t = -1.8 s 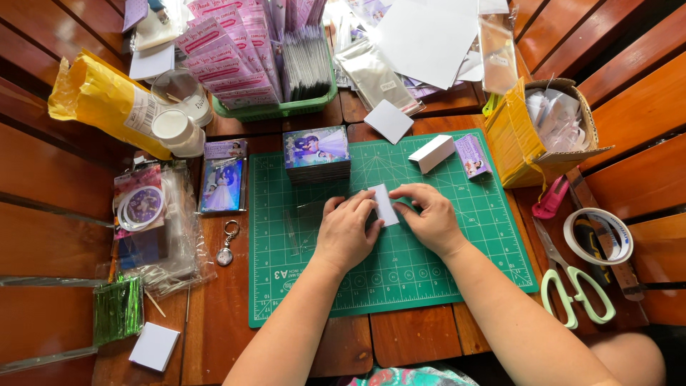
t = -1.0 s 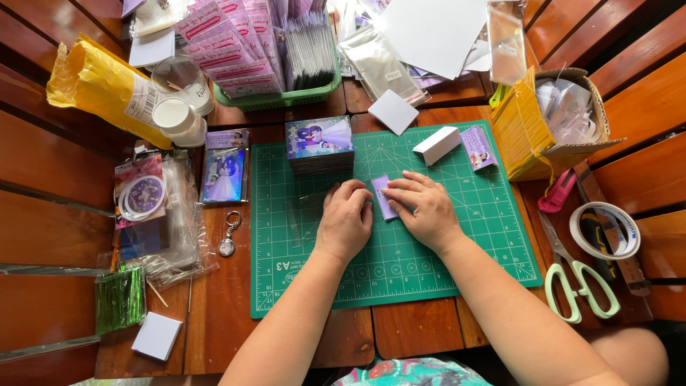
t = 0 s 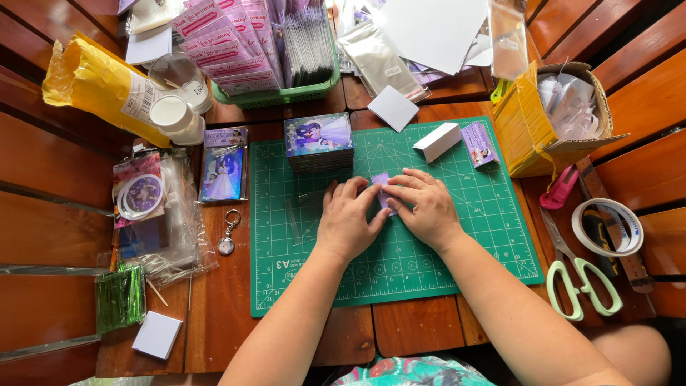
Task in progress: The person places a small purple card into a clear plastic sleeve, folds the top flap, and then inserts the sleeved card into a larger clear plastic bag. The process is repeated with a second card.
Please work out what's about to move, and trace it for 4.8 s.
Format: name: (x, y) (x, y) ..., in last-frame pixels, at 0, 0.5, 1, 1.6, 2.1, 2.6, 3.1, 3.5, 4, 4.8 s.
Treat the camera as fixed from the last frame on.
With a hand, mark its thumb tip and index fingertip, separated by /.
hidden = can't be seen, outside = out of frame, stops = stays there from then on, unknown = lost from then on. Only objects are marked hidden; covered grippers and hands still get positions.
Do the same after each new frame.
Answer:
small purple folded header card: (384, 193) (386, 194) (385, 195) (386, 192) (387, 194) (389, 197) (382, 189) (381, 210) (388, 256) (385, 265)
clear plastic sleeve: (324, 209) (324, 209) (324, 209) (324, 209) (324, 209) (324, 209) (317, 209) (363, 195) (377, 203) (372, 220)
purple photo card with black back: (318, 135) (318, 135) (318, 135) (318, 135) (318, 135) (318, 135) (318, 135) (318, 135) (318, 135) (309, 125)
left hand: (385, 211)/(379, 187) (385, 213)/(379, 186) (386, 213)/(377, 182) (386, 211)/(377, 185) (393, 186)/(373, 176) (389, 173)/(370, 175) (373, 189)/(369, 190) (350, 172)/(364, 182) (382, 185)/(384, 184) (379, 189)/(381, 185)
right hand: (387, 199)/(385, 190) (392, 195)/(390, 188) (389, 193)/(384, 178) (394, 231)/(390, 210) (394, 229)/(388, 211) (394, 230)/(389, 218) (379, 201)/(393, 169) (380, 212)/(384, 214) (378, 181)/(382, 181) (319, 131)/(335, 135)

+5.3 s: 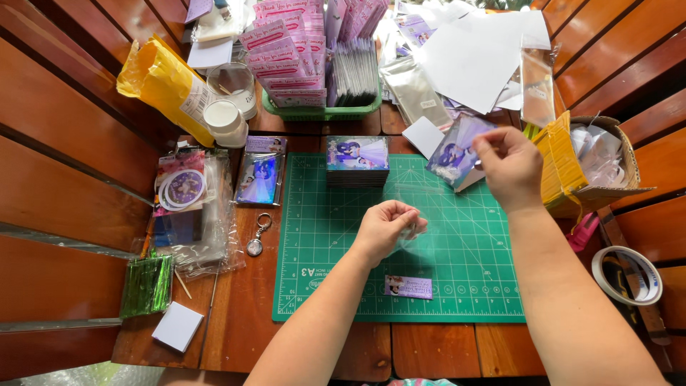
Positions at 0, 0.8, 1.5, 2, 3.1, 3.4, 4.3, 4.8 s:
small purple folded header card: (408, 286) (405, 287) (401, 285) (401, 270) (406, 266) stops
clear plastic sleeve: (409, 241) (409, 253) (412, 241) (418, 219) stops
purple photo card with black back: (460, 149) (435, 182) (413, 233) (418, 218) (416, 219) stops
left hand: (417, 211)/(418, 211) (417, 211)/(419, 214) (415, 212)/(412, 215) (421, 231)/(418, 205) (422, 226)/(419, 199) stops
right hand: (476, 139)/(479, 136) (451, 177)/(463, 151) (421, 216)/(424, 200) (434, 192)/(437, 184) (426, 196)/(429, 184) (424, 198)/(424, 188) stops

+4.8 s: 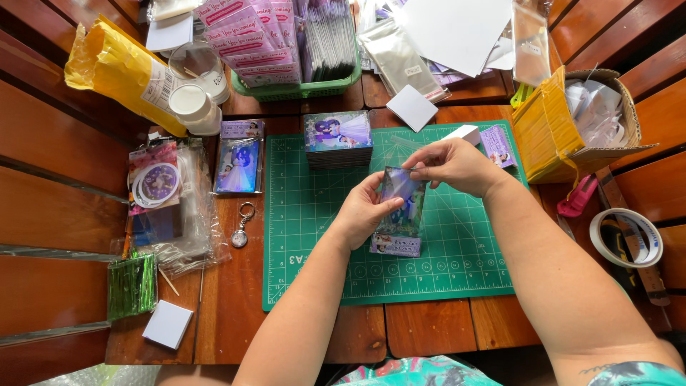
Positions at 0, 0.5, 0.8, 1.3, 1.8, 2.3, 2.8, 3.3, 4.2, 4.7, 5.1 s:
small purple folded header card: (396, 246) (405, 234) (412, 220) (395, 182) stops
clear plastic sleeve: (402, 196) (411, 184) (423, 176) (428, 208) (419, 224) (419, 226) (422, 226) (419, 222) stops
purple photo card with black back: (402, 202) (410, 192) (421, 183) (420, 203) (415, 217) stops
thin clear adhesive backing strip: hidden hidden hidden hidden (439, 276) (438, 276) (439, 276) (434, 273) (587, 95) hidden hidden
left hand: (405, 202)/(402, 174) (415, 230)/(410, 187) (401, 225)/(409, 201) (375, 188)/(384, 185) (381, 193)/(385, 195) (418, 230)/(408, 190) (419, 258)/(408, 192) stops
right hand: (409, 179)/(406, 165) (419, 170)/(413, 139) (436, 160)/(435, 142) (444, 216)/(443, 209) (434, 277)/(438, 260) (450, 272)/(446, 269) (444, 271)/(445, 269) (456, 281)/(453, 279) (637, 118)/(603, 104) (482, 233)/(474, 219) (446, 246)/(444, 233)

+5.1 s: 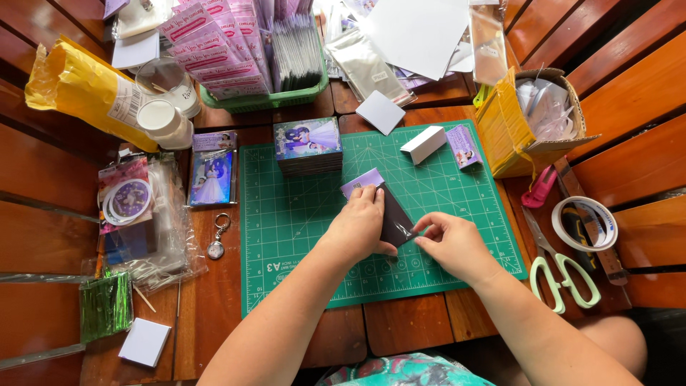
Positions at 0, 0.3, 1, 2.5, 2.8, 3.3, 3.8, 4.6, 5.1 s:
clear plastic sleeve: (391, 220) (391, 219) (392, 220) (389, 215) (390, 216) (389, 215) (388, 213) (388, 213) (380, 212)
left hand: (393, 258)/(378, 192) (392, 252)/(378, 191) (389, 254)/(379, 192) (390, 226)/(380, 217) (387, 226)/(379, 215) (387, 226)/(379, 209) (387, 220)/(390, 202) (387, 245)/(391, 197) (405, 304)/(397, 242)
right hand: (418, 243)/(415, 231) (437, 241)/(418, 240) (424, 244)/(420, 242) (417, 225)/(418, 221) (416, 225)/(418, 224) (401, 245)/(397, 229) (397, 250)/(392, 227) (389, 274)/(392, 226) (402, 272)/(405, 221)

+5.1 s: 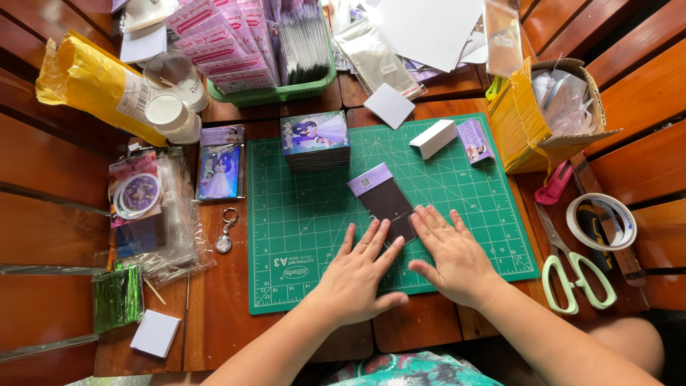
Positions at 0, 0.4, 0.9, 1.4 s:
small purple folded header card: (370, 179) (370, 180) (384, 172) (384, 170)
clear plastic sleeve: (386, 207) (385, 207) (396, 196) (397, 196)
purple photo card with black back: (389, 212) (388, 211) (398, 200) (400, 201)
left hand: (410, 300)/(403, 237) (413, 314)/(404, 245) (429, 258)/(431, 212) (429, 287)/(411, 217)
right hand: (408, 268)/(411, 216) (402, 261)/(400, 216) (427, 233)/(430, 200) (422, 208)/(428, 212)

